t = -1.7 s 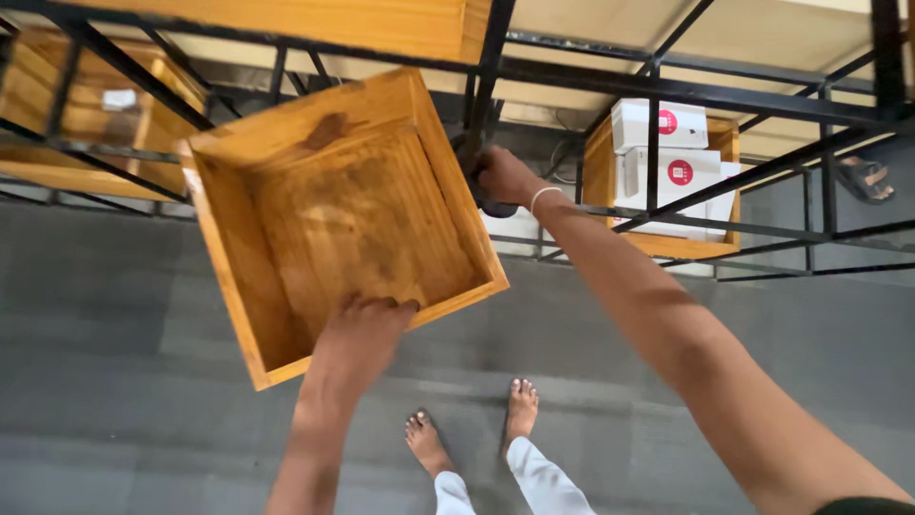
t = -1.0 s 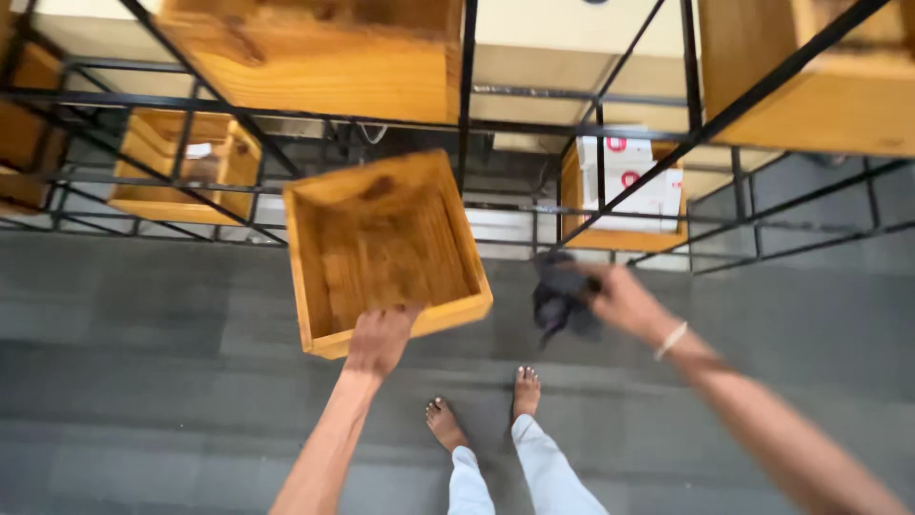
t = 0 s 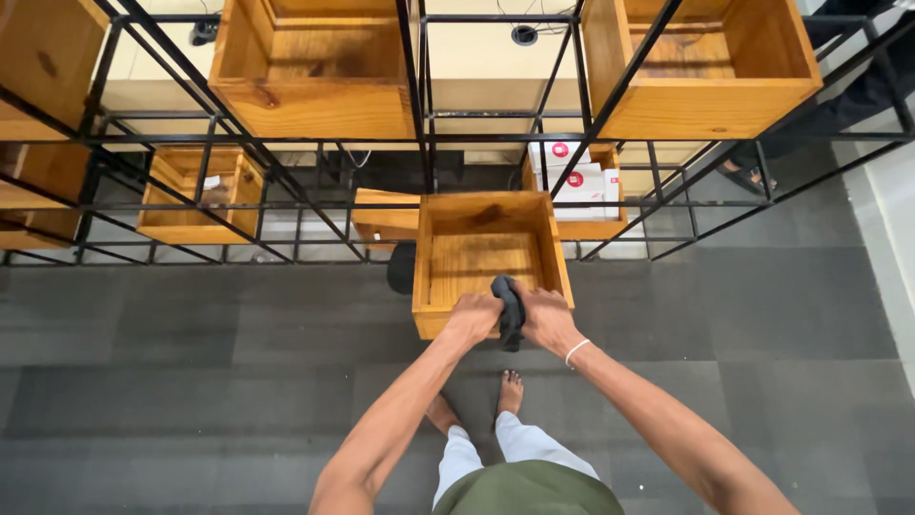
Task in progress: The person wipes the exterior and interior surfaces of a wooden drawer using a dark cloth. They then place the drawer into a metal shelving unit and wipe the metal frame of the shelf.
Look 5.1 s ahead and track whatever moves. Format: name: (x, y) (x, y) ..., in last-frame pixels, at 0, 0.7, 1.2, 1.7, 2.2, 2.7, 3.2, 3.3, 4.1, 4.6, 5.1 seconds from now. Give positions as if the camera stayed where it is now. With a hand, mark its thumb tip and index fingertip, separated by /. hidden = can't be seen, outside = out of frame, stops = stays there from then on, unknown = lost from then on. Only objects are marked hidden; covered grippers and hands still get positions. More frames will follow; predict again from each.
empty wooden drawer: (490, 262) (501, 248) (497, 199) (497, 135) (495, 128) (498, 129) (498, 132) (501, 129) (480, 134) stops
dark cloth: (509, 310) (518, 299) (511, 244) (510, 178) (509, 168) (510, 162) (510, 169) (517, 177) (392, 235) (357, 207) (386, 178)
left hand: (491, 313)/(491, 313) (494, 302)/(497, 299) (492, 254)/(493, 253) (495, 185)/(496, 186) (492, 180)/(495, 177) (500, 169)/(502, 169) (498, 173)/(495, 162) (495, 197)/(495, 173) (364, 299)/(346, 281) (312, 282)/(300, 264) (290, 155)/(286, 166)
right hand: (513, 317)/(511, 281) (526, 308)/(523, 276) (525, 260)/(519, 227) (525, 194)/(517, 162) (521, 184)/(516, 154) (509, 184)/(516, 147) (524, 189)/(517, 156) (525, 190)/(521, 162) (391, 229)/(397, 223) (324, 201)/(336, 174) (393, 193)/(386, 168)

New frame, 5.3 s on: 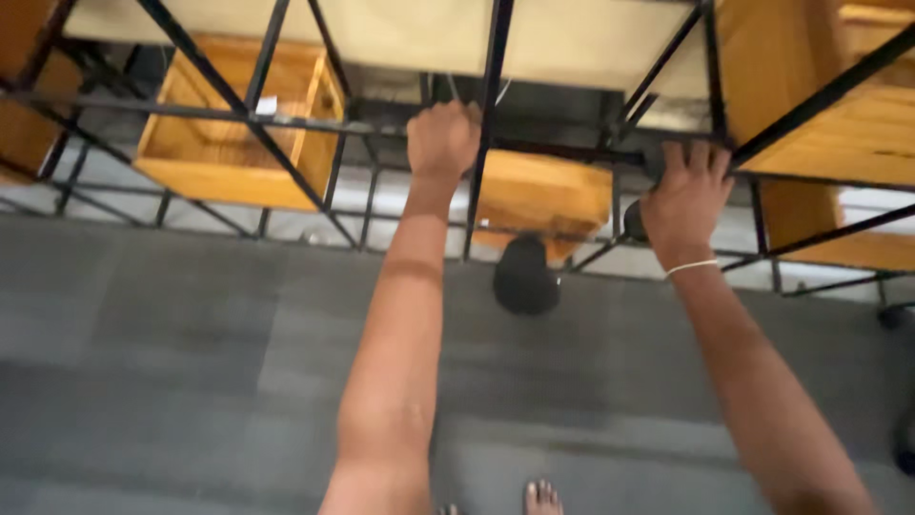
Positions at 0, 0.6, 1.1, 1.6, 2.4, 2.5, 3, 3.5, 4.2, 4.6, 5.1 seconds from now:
dark cloth: (650, 179) (670, 144) (687, 87) (698, 55) (653, 7) (643, 9) outside (497, 12) (498, 105) outside (456, 85)
left hand: (474, 101)/(459, 120) (469, 70)/(454, 86) (465, 95)/(462, 90) (457, 101)/(455, 90) (454, 108)/(455, 97) (452, 108)/(455, 99) (454, 105)/(458, 100) (447, 104)/(449, 90) (456, 82)/(441, 44) (451, 72)/(442, 68) (437, 68)/(418, 57)
right hand: (659, 189)/(668, 150) (661, 173)/(679, 132) (702, 11)/(703, 14) (659, 59)/(684, 29) outside outside outside outside (507, 60)/(509, 55) outside (451, 75)/(454, 53)

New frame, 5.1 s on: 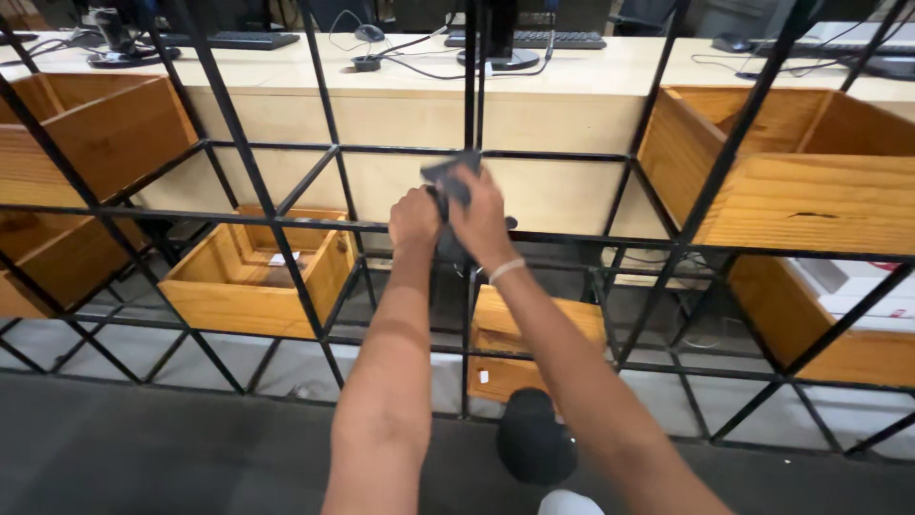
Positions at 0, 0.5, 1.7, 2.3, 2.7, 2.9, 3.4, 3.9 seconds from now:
dark cloth: (452, 193) (446, 216) (455, 214) (454, 209) (454, 205) (445, 212) (455, 201) (555, 235)
left hand: (442, 208)/(428, 203) (427, 224)/(415, 207) (684, 332)/(697, 287) (666, 331)/(679, 286) (656, 347)/(668, 300) (526, 217)/(531, 181) (455, 165)/(466, 176) (447, 203)/(432, 204)
right hand: (449, 187)/(450, 171) (455, 230)/(442, 200) (457, 223)/(448, 198) (453, 220)/(448, 198) (454, 220)/(447, 197) (458, 223)/(444, 196) (456, 223)/(447, 194) (589, 250)/(557, 226)

